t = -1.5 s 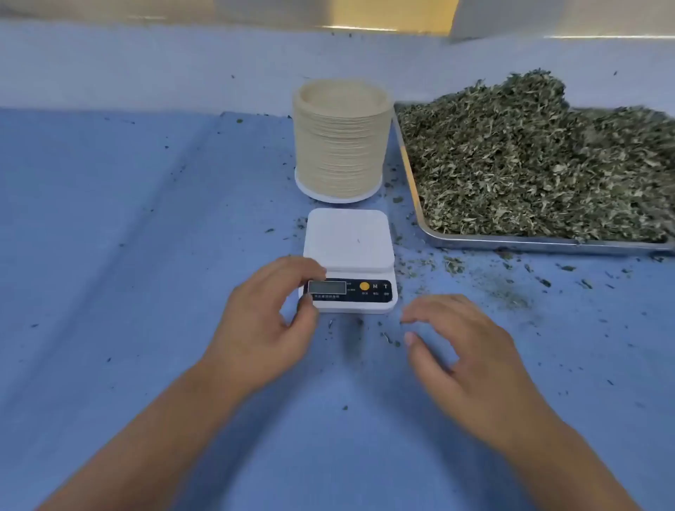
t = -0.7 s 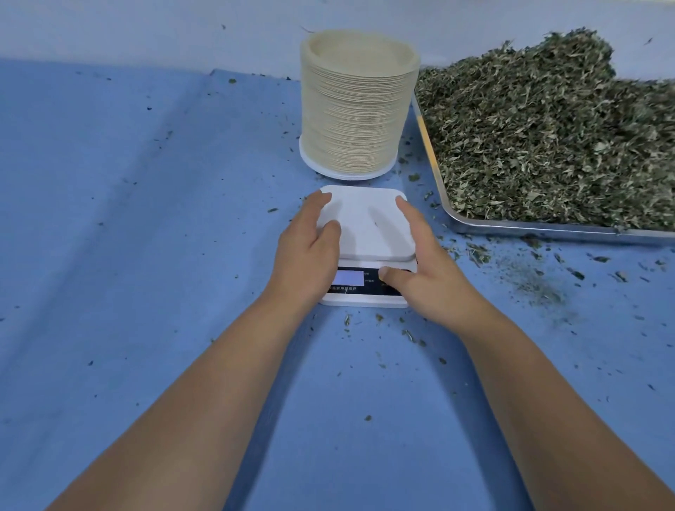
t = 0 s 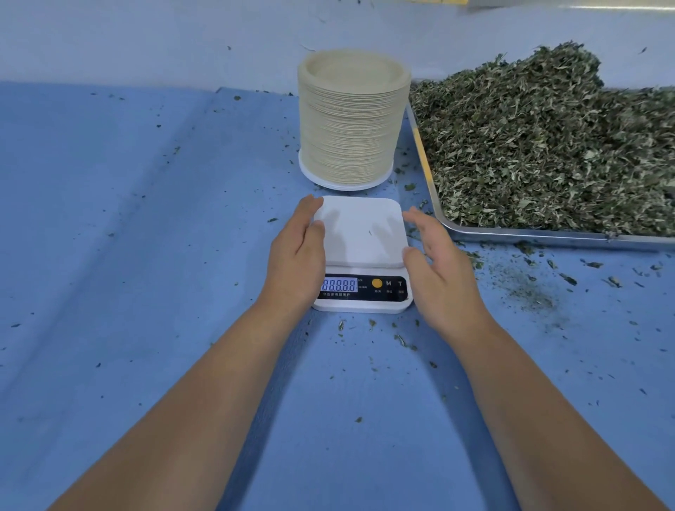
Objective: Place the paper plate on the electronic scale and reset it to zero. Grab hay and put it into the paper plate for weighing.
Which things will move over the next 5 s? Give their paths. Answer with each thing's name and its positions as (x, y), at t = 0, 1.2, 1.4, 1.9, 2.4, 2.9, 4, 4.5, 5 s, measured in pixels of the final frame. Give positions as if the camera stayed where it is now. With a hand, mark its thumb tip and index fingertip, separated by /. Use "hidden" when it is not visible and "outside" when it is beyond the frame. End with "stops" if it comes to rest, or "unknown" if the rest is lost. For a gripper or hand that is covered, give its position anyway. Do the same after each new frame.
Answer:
beige paper plate: (354, 72) (372, 68) (370, 67) (370, 60) (391, 117) (363, 209) (358, 232) stops
left hand: (313, 224)/(320, 198) (346, 82)/(358, 89) (361, 81)/(347, 103) (358, 64)/(352, 84) (380, 149)/(374, 145) (388, 241)/(380, 231) (292, 191)/(299, 180) (296, 194)/(303, 180) (297, 196)/(303, 182)
right hand: (412, 249)/(405, 211) (412, 242)/(404, 217) (412, 240)/(403, 217) (411, 238)/(402, 216) (448, 138)/(441, 126) (412, 211)/(407, 220) (432, 182)/(454, 192) (420, 194)/(449, 200) (454, 168)/(459, 190)

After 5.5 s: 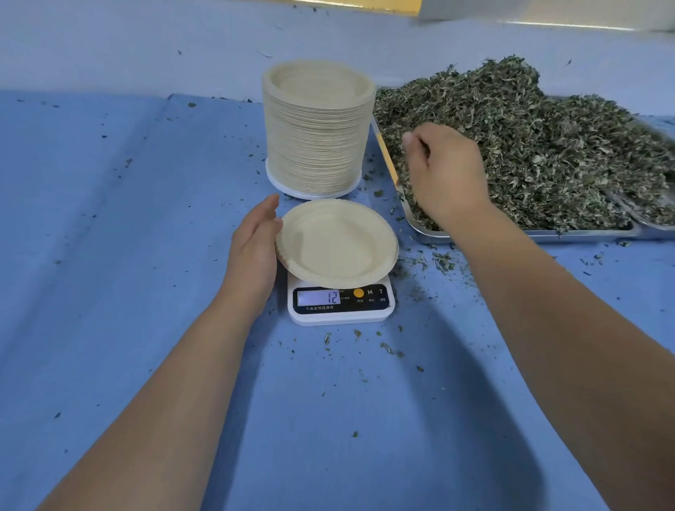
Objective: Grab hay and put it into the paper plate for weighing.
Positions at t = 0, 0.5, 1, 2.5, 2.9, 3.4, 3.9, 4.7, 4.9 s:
beige paper plate: (337, 242) (337, 242) (337, 242) (496, 141) (484, 132) (473, 136) (331, 225) (332, 232) (332, 232)
handful of dried green hay: (424, 151) (324, 242) (333, 240) (484, 179) hidden hidden hidden hidden hidden
left hand: (275, 223)/(278, 195) (275, 220)/(279, 194) (278, 221)/(281, 195) (444, 152)/(426, 136) (468, 169)/(462, 144) (414, 155)/(417, 137) (276, 231)/(303, 227) (275, 227)/(264, 211) (274, 227)/(262, 211)
right hand: (412, 135)/(417, 160) (312, 198)/(321, 196) (395, 204)/(414, 208) (527, 131)/(529, 90) (516, 133)/(498, 102) (522, 152)/(539, 122) (379, 216)/(374, 202) (383, 287)/(390, 221) (383, 285)/(390, 223)

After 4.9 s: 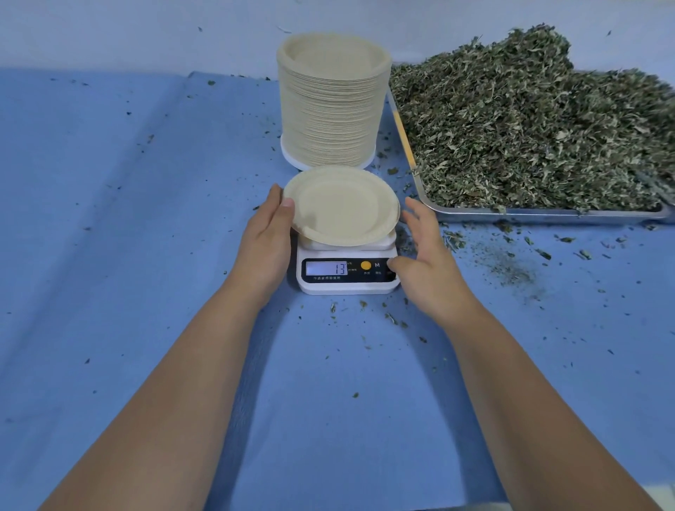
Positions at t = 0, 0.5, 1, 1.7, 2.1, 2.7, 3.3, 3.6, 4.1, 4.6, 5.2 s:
handful of dried green hay: hidden hidden hidden hidden (437, 170) (346, 167) (341, 210) stops
small handful of dried green hay: hidden hidden hidden hidden hidden hidden hidden hidden hidden (428, 162) (342, 194)
left hand: (285, 199)/(274, 184) (283, 200)/(274, 185) (278, 196)/(276, 182) (279, 197)/(271, 183) (278, 198)/(272, 183) (279, 183)/(272, 173) (279, 189)/(273, 173) stops
right hand: (391, 260)/(399, 197) (389, 262)/(406, 183) (444, 176)/(431, 176) (408, 175)/(433, 200) (428, 151)/(441, 177) (330, 137)/(340, 158) (413, 178)/(430, 187) (412, 167)/(433, 183) (406, 179)/(433, 199) (412, 137)/(430, 177) (374, 143)/(372, 154)

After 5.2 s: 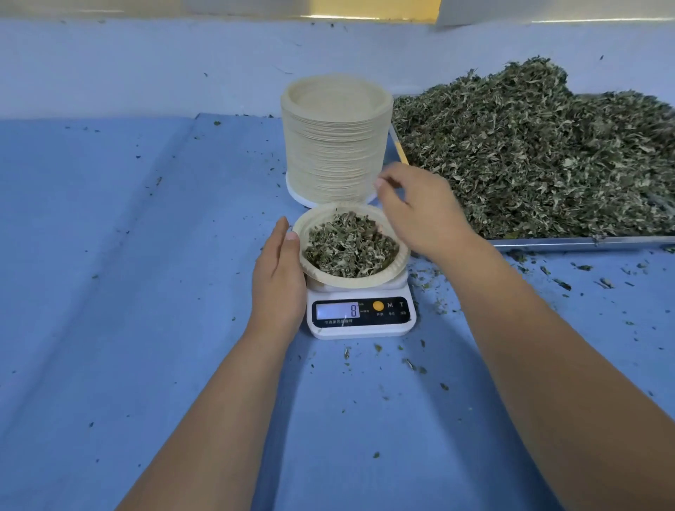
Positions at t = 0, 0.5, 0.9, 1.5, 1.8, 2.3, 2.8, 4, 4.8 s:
pinch of dried green hay: hidden hidden hidden hidden hidden hidden hidden (347, 207) (388, 177)
left hand: (288, 233)/(284, 215) (287, 219)/(281, 205) (294, 220)/(289, 205) (295, 221)/(293, 203) (295, 221)/(293, 204) (294, 221)/(292, 204) (297, 222)/(297, 203) stops
right hand: (380, 182)/(378, 192) (412, 193)/(428, 195) (414, 192)/(434, 216) (418, 196)/(440, 217) (431, 178)/(449, 202) (397, 148)/(413, 166) (347, 190)/(364, 186) (333, 202)/(334, 192) (388, 154)/(390, 149)

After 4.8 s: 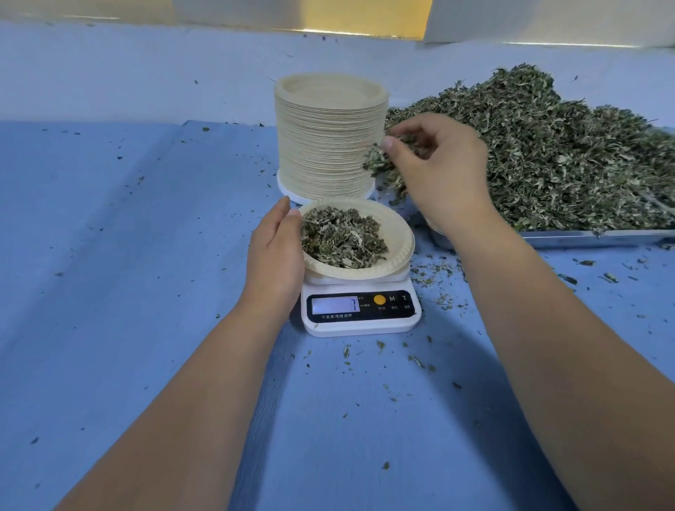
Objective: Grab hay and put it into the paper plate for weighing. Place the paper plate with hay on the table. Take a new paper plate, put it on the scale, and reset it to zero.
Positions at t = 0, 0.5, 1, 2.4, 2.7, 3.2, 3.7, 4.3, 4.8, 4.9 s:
beige paper plate: (354, 238) (354, 238) (352, 238) outside outside outside outside stops
handful of dried green hay: (343, 238) (343, 238) (343, 237) outside outside outside outside stops
left hand: (293, 212)/(289, 195) (293, 214)/(288, 195) (297, 211)/(292, 186) outside outside outside outside (26, 191)/(34, 200) (305, 117)/(335, 74) (320, 116)/(349, 87)
right hand: (388, 136)/(390, 131) (462, 186)/(454, 191) (405, 218)/(414, 217) outside outside outside outside (38, 167)/(38, 150) (400, 180)/(399, 155) (434, 194)/(432, 182)

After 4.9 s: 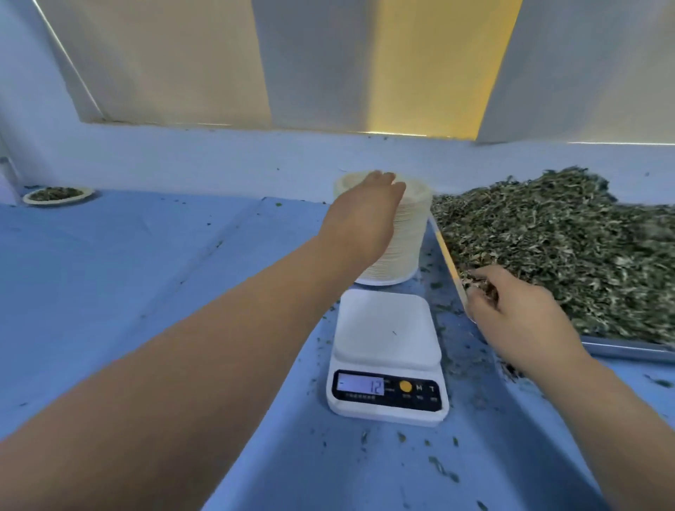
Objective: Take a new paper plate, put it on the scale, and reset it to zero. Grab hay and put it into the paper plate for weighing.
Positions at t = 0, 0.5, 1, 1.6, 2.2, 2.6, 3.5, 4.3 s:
beige paper plate: (384, 189) (383, 188) (386, 184) (389, 182) (387, 189) (386, 189) (400, 286) (382, 319)
left hand: (366, 210)/(394, 187) (368, 208)/(386, 209) (370, 192)/(401, 172) (358, 188)/(372, 189) (392, 197)/(381, 213) (394, 199)/(384, 204) (338, 285)/(335, 295) (332, 295)/(338, 265)
right hand: (470, 285)/(471, 273) (459, 289)/(476, 311) (458, 291)/(472, 311) (458, 293)/(474, 310) (458, 293)/(473, 312) (457, 293)/(474, 313) (463, 292)/(477, 306) (446, 296)/(472, 317)

